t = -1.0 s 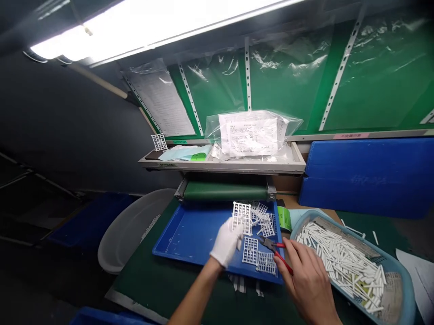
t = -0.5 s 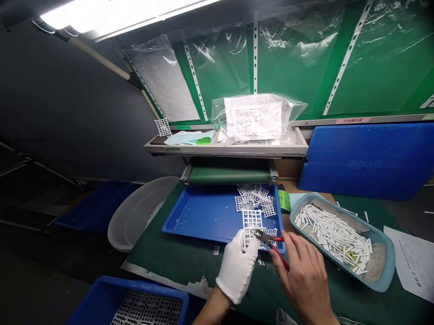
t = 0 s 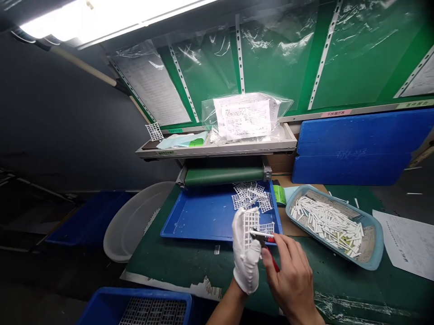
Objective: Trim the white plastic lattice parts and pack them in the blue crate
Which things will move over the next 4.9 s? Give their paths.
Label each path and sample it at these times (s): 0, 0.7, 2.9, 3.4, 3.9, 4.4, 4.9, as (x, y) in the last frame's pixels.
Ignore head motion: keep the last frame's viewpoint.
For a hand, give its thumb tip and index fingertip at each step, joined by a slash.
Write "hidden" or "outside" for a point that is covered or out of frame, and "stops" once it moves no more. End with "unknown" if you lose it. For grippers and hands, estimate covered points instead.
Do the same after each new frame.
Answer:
red-handled cutters: (266, 240) (311, 233) hidden (317, 251) (320, 230) (321, 240) (297, 253)
white plastic lattice part: (251, 227) (298, 243) hidden hidden hidden hidden hidden
white plastic lattice part: (250, 225) (250, 225) (250, 225) (255, 219) (257, 227) (258, 243) (265, 242)
left hand: (257, 238)/(237, 209) (305, 221)/(322, 231) unknown
right hand: (265, 252)/(273, 234) (313, 242)/(317, 209) unknown

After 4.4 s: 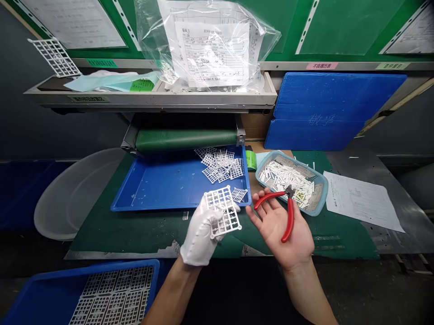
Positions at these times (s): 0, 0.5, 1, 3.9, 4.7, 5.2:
red-handled cutters: (285, 202) (261, 217) (253, 214) hidden hidden (261, 201)
white plastic lattice part: (222, 211) (230, 210) (235, 218) outside hidden hidden
left hand: (223, 210)/(223, 193) (229, 212)/(224, 187) (226, 189)/(247, 199) outside (237, 202)/(234, 186) (239, 197)/(235, 190)
right hand: (290, 197)/(269, 189) (262, 224)/(266, 204) (252, 220)/(261, 190) unknown

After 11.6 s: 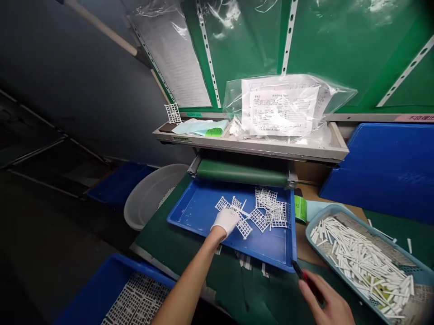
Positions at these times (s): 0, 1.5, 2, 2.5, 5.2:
red-handled cutters: (302, 276) hidden hidden (359, 278) hidden
white plastic lattice part: (236, 206) (234, 214) stops
white plastic lattice part: (243, 227) (235, 232) stops

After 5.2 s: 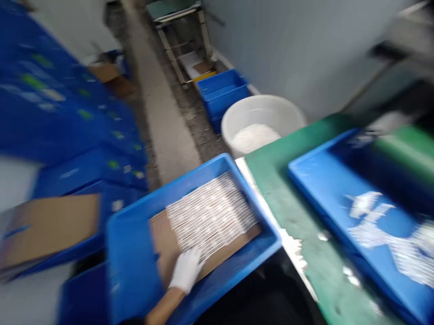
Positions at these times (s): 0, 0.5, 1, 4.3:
left hand: (201, 260)/(203, 255) outside outside outside

